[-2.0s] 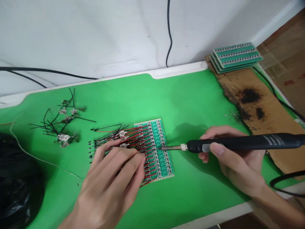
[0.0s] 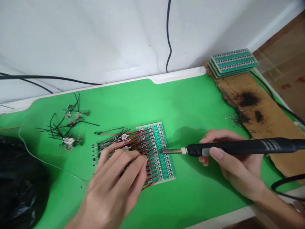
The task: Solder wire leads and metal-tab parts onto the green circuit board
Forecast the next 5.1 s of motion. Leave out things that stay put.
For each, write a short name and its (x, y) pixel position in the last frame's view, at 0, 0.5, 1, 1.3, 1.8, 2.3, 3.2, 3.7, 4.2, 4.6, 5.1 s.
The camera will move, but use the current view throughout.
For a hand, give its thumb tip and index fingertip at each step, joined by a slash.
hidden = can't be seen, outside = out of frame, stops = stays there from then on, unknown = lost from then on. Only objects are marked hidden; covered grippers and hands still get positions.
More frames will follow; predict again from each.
black soldering iron: (231, 148) (237, 147) (244, 146) (252, 148) (255, 147) (255, 147) (251, 148) (249, 146) (234, 132) (229, 133) (225, 133)
metal-tab part with black wire: hidden hidden hidden hidden hidden (51, 118) (72, 138) (101, 145) (125, 167) (129, 172) (131, 173)
left hand: (140, 162)/(148, 162) (140, 162)/(149, 164) (148, 162)/(148, 152) (118, 150)/(121, 143) (82, 125)/(92, 124) (66, 116)/(67, 117) (84, 130)/(80, 128) (105, 138)/(109, 141) (137, 155)/(143, 145) (138, 159)/(147, 144) (140, 161)/(149, 151)
right hand: (206, 146)/(201, 145) (213, 146)/(206, 144) (222, 142)/(215, 140) (227, 141)/(221, 139) (226, 141)/(220, 139) (230, 143)/(222, 141) (227, 143)/(222, 141) (225, 142)/(219, 140) (213, 130)/(204, 133) (207, 133)/(201, 133) (205, 131)/(199, 132)

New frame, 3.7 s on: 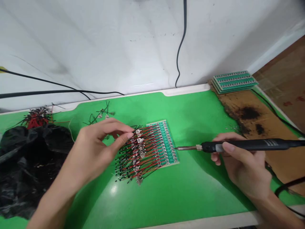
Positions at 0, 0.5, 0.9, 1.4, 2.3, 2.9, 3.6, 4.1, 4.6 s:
black soldering iron: (238, 146) (226, 135) (223, 135) (220, 135) stops
metal-tab part with black wire: (127, 135) (142, 154) (143, 163) (144, 165) (143, 163) (143, 162) stops
left hand: (130, 131)/(132, 134) (150, 147)/(156, 138) (151, 151)/(159, 138) (152, 153)/(160, 144) (151, 150)/(155, 138) stops
right hand: (220, 142)/(216, 141) (210, 132)/(205, 135) (206, 135)/(202, 136) stops

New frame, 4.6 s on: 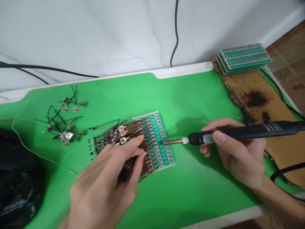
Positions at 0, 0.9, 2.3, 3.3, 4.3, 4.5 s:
black soldering iron: (233, 134) (232, 134) (238, 135) (251, 140) (236, 132) (237, 137)
metal-tab part with black wire: (128, 166) (129, 167) (131, 166) (127, 156) (127, 156) hidden
metal-tab part with black wire: hidden hidden hidden (57, 136) (100, 167) (104, 174)
left hand: (137, 153)/(142, 139) (138, 154)/(142, 141) (139, 156)/(145, 146) (78, 129)/(80, 132) (118, 151)/(130, 146) (122, 153)/(136, 152)
right hand: (212, 132)/(205, 131) (212, 132)/(205, 132) (216, 133)/(210, 132) (225, 133)/(217, 137) (210, 131)/(202, 137) (211, 135)/(203, 136)

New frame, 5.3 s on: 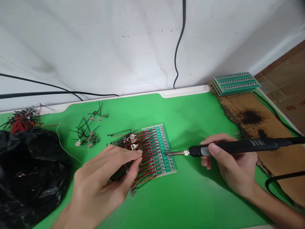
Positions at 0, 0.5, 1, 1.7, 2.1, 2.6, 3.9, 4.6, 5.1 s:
metal-tab part with black wire: (122, 176) (133, 181) (130, 182) (131, 182) (131, 183) (130, 182) hidden hidden hidden
left hand: (137, 158)/(143, 157) (145, 163)/(150, 163) (144, 162)/(149, 165) (143, 161)/(150, 163) (143, 161)/(150, 164) (143, 162)/(150, 163) (145, 162)/(151, 165) stops

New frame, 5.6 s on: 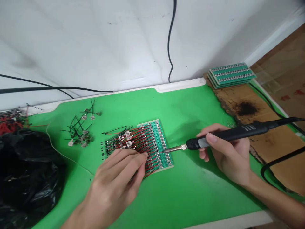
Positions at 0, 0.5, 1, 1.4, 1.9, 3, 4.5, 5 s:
black soldering iron: (223, 136) (225, 136) (224, 136) (224, 136) (221, 130) (221, 133) stops
metal-tab part with black wire: hidden hidden (82, 142) (47, 147) (125, 160) (92, 166) (129, 168) (130, 172)
left hand: (143, 162)/(149, 161) (147, 157)/(149, 147) (79, 147)/(84, 142) (61, 145)/(67, 142) (123, 156)/(127, 143) (98, 164)/(106, 153) (139, 151)/(148, 148) (140, 155)/(148, 151)
right hand: (204, 134)/(199, 140) (205, 132)/(200, 138) (204, 131)/(199, 137) (204, 131)/(199, 138) (201, 126)/(197, 134) (203, 129)/(198, 136) (200, 130)/(198, 137) (202, 131)/(198, 136)

